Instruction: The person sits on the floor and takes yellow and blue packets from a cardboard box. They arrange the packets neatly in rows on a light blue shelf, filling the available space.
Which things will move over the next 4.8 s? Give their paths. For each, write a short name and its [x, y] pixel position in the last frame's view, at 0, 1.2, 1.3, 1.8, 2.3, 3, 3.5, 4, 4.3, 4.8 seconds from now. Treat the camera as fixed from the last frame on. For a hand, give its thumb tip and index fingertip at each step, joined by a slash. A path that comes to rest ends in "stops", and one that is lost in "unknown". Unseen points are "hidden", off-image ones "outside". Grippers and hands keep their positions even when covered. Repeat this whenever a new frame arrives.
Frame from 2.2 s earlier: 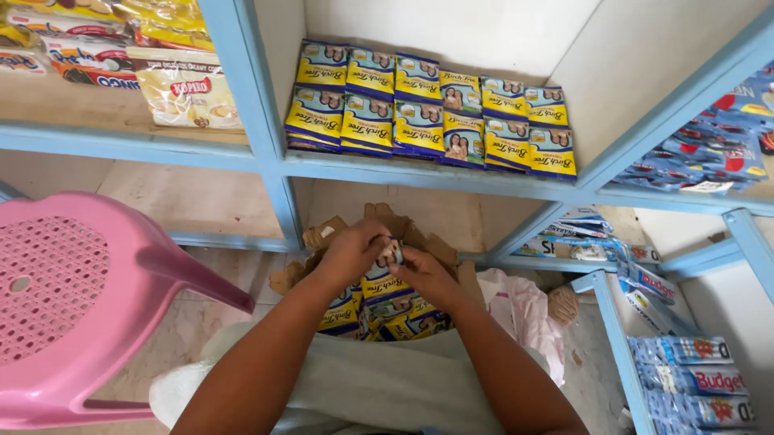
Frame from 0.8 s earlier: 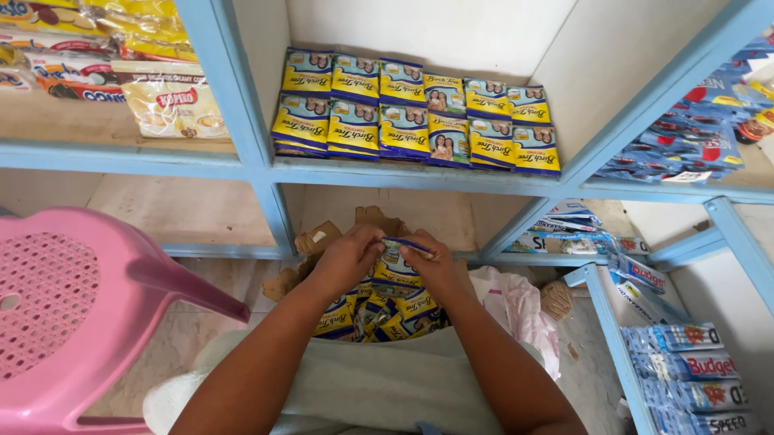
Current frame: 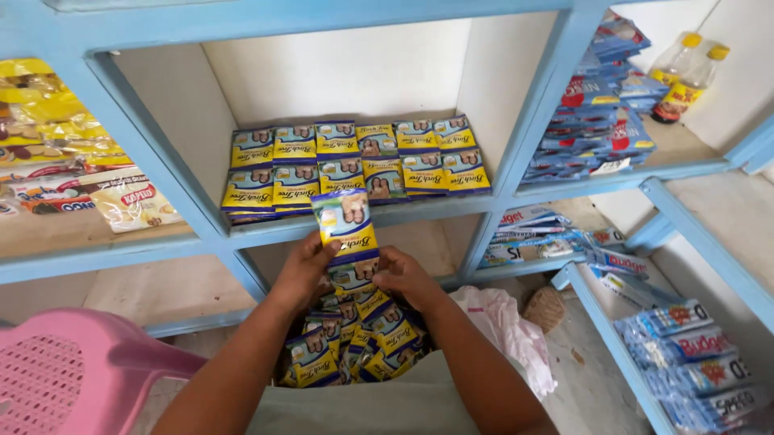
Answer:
yellow and blue Birch Tree twin packet: [350, 247] [361, 175] [365, 173] [381, 173] [380, 167] [382, 171] [380, 173] [381, 171] [377, 167] [366, 171]
left hand: [339, 243]/[348, 235] [352, 158]/[349, 162] [356, 157]/[340, 141] [370, 165]/[375, 145] [387, 191]/[386, 176] [392, 188]/[386, 167] [401, 171]/[390, 150] [406, 173]/[392, 151] [402, 172]/[394, 148] [313, 292]/[316, 275]
right hand: [375, 276]/[366, 257] [401, 217]/[404, 211] [403, 217]/[412, 211] [395, 218]/[400, 200] [431, 209]/[436, 197] [387, 230]/[390, 208] [382, 229]/[388, 205] [384, 228]/[388, 204] [381, 226]/[385, 203] [367, 239]/[366, 226]

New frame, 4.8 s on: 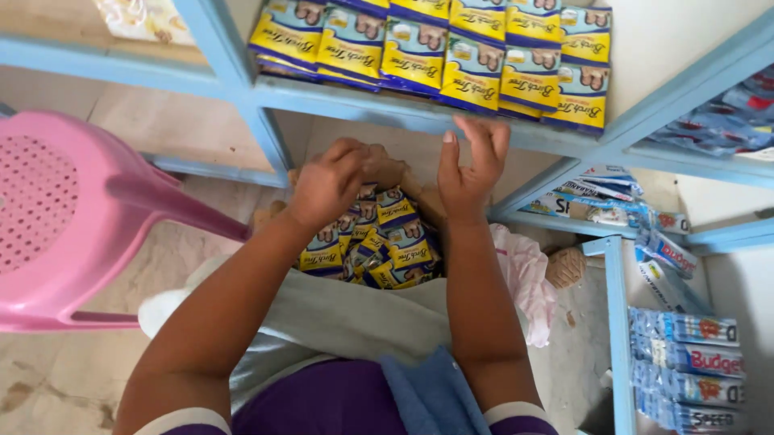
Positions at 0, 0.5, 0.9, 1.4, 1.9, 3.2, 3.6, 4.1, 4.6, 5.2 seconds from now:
yellow and blue Birch Tree twin packet: hidden [373, 207] [384, 204] [396, 199] [416, 172] [383, 206] [397, 216] [399, 202] [402, 206] [404, 214]
left hand: [362, 173]/[370, 155] [348, 167]/[355, 154] [345, 191]/[355, 185] [349, 204]/[356, 195] [364, 206]/[371, 191] [385, 205]/[390, 178] [390, 229]/[399, 204] [387, 217]/[393, 197] [385, 206]/[386, 201] [391, 210]/[393, 204]
right hand: [449, 134]/[456, 118] [377, 216]/[372, 188] [373, 239]/[386, 190] [402, 209]/[407, 182] [429, 174]/[418, 159] [413, 184]/[412, 163] [397, 201]/[393, 194] [417, 185]/[413, 183] [449, 174]/[448, 177] [475, 165]/[472, 161]

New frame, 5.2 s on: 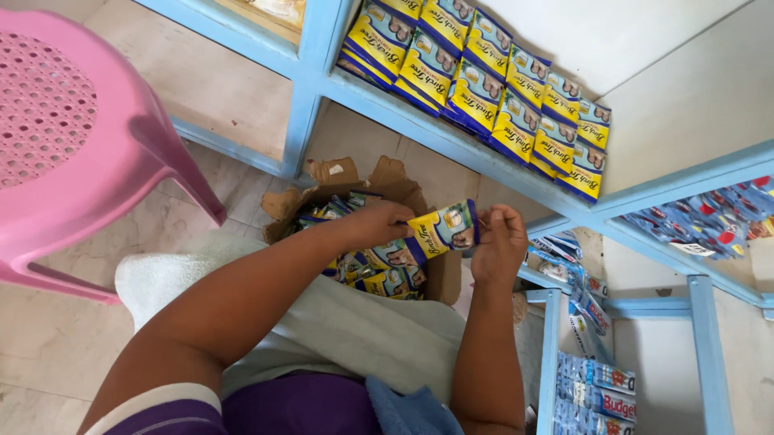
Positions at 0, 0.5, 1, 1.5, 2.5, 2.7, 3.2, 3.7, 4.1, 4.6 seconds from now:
yellow and blue Birch Tree twin packet: [423, 242] [426, 232] [433, 217] [469, 213] [422, 232] [436, 229] [466, 228] [507, 250] [598, 200] [631, 172]
left hand: [411, 235]/[412, 229] [412, 225]/[410, 224] [417, 212]/[422, 213] [414, 235]/[411, 230] [420, 226]/[428, 217] [421, 233]/[425, 222] [438, 228]/[465, 204] [484, 248]/[514, 247] [569, 189]/[607, 189] [602, 165]/[635, 160]
right hand: [498, 213]/[496, 209] [485, 216]/[483, 215] [449, 221]/[443, 204] [493, 217]/[490, 201] [432, 226]/[434, 217] [450, 222]/[455, 213] [482, 217]/[485, 209] [531, 234]/[531, 223] [498, 230]/[491, 220] [543, 222]/[537, 219]

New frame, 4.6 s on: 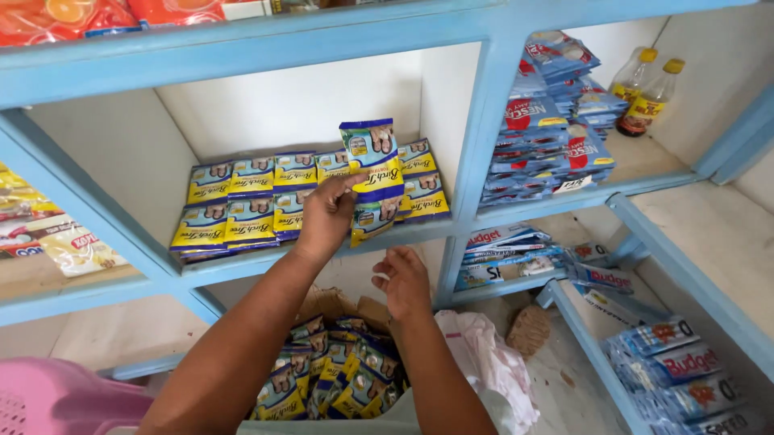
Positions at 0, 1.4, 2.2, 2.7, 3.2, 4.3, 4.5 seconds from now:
yellow and blue Birch Tree twin packet: [374, 184] [448, 162] [447, 159] [445, 157] [441, 160] [230, 269] [230, 269]
left hand: [351, 195]/[363, 176] [399, 162]/[407, 151] [438, 194]/[437, 176] [436, 194]/[434, 176] [434, 190]/[431, 172] [304, 364]/[308, 354] [297, 364]/[301, 353]
right hand: [393, 251]/[391, 251] [420, 222]/[420, 222] [434, 228]/[442, 218] [422, 226]/[441, 209] [406, 227]/[435, 206] [322, 388]/[313, 369] [316, 421]/[311, 402]

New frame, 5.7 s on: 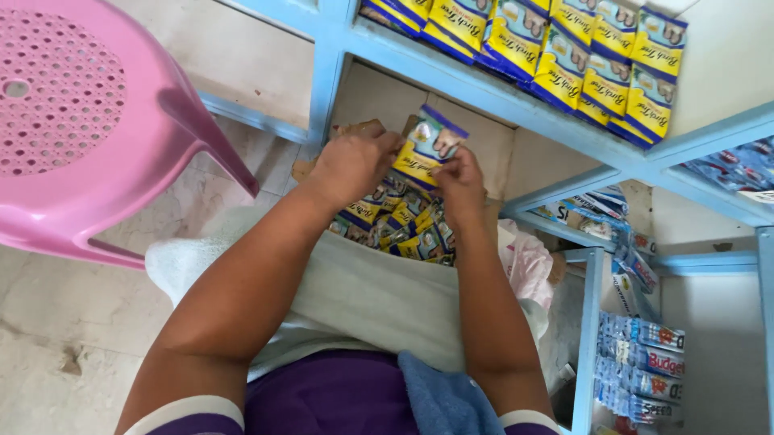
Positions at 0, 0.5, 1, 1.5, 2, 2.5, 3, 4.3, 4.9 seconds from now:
yellow and blue Birch Tree twin packet: [426, 155] [435, 175] [433, 182] [432, 184] [423, 183] [440, 188] [462, 178] [522, 174] [505, 181]
left hand: [391, 160]/[399, 143] [436, 163]/[441, 137] [443, 160]/[438, 158] [430, 140]/[426, 155] [420, 132]/[430, 137] [437, 153]/[442, 152] [447, 170]/[444, 167] [444, 195]/[436, 198] [451, 195]/[475, 166]
right hand: [433, 173]/[441, 154] [450, 187]/[465, 162] [444, 179]/[444, 171] [454, 176]/[454, 169] [436, 189]/[436, 183] [468, 167]/[465, 166] [458, 173]/[464, 156] [552, 166]/[563, 152] [524, 167]/[528, 157]

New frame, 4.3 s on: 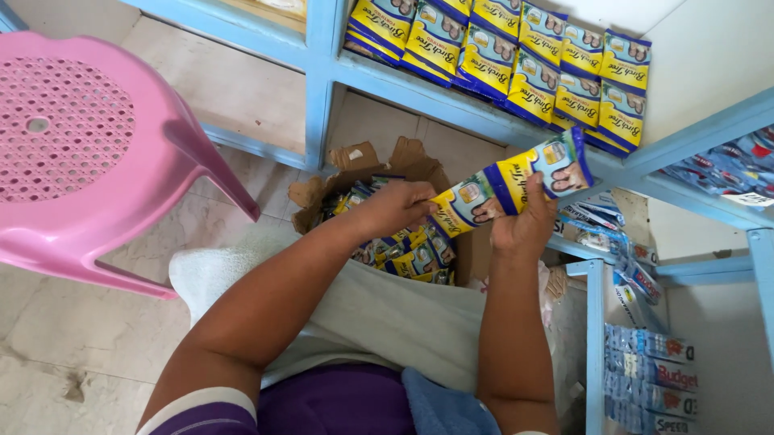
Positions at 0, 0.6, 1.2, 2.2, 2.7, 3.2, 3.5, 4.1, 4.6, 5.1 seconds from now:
yellow and blue Birch Tree twin packet: [508, 185] [493, 192] [532, 192] [607, 92] [605, 90] [603, 90] [607, 93] [638, 96] [621, 129] [621, 129]
left hand: [436, 208]/[429, 211] [441, 206]/[461, 178] [510, 178]/[546, 168] [582, 70]/[605, 58] [576, 73]/[599, 59] [583, 77]/[592, 63] [617, 101]/[611, 80] [631, 137]/[639, 114] [528, 192]/[537, 180] [424, 272]/[434, 264]
right hand: [535, 176]/[545, 162] [509, 178]/[512, 168] [560, 184]/[553, 173] [590, 158]/[585, 142] [581, 157]/[599, 142] [572, 153]/[595, 139] [571, 152]/[592, 137] [677, 284]/[653, 238] [737, 432]/[680, 378] [499, 316]/[507, 259]

